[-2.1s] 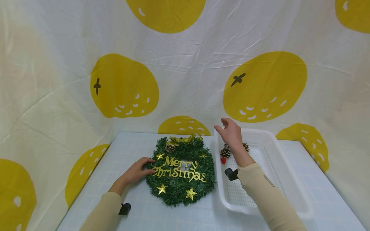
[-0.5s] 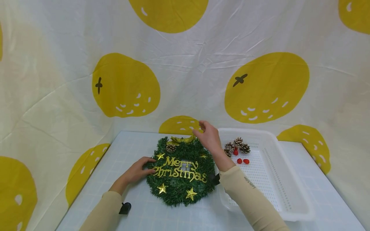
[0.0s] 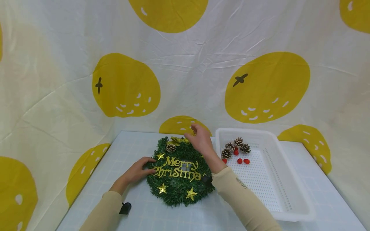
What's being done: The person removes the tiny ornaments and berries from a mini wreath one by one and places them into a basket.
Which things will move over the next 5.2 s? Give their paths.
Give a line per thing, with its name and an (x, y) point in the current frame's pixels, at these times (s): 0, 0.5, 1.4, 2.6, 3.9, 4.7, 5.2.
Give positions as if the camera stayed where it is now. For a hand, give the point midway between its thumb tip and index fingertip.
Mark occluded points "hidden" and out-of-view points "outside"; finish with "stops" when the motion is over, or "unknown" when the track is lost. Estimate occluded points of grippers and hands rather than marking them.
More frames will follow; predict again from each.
brown pine cone with white tips: (171, 148) (171, 148) (171, 148) (172, 147) (172, 148) (178, 138) (188, 130)
right hand: (187, 130) (180, 133) (172, 142) (169, 147) (169, 148) (174, 138) (184, 129)

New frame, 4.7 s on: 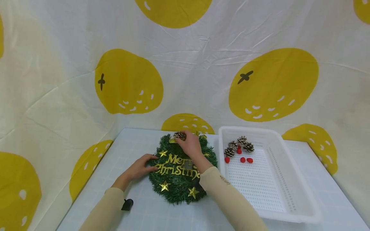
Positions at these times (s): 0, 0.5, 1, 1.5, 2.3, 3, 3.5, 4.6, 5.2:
brown pine cone with white tips: (180, 135) (191, 128) (201, 122) (212, 120) (227, 124) (238, 131) (242, 133) (254, 139) (254, 139)
right hand: (177, 136) (187, 127) (196, 121) (208, 118) (224, 122) (236, 129) (240, 132) (255, 138) (255, 138)

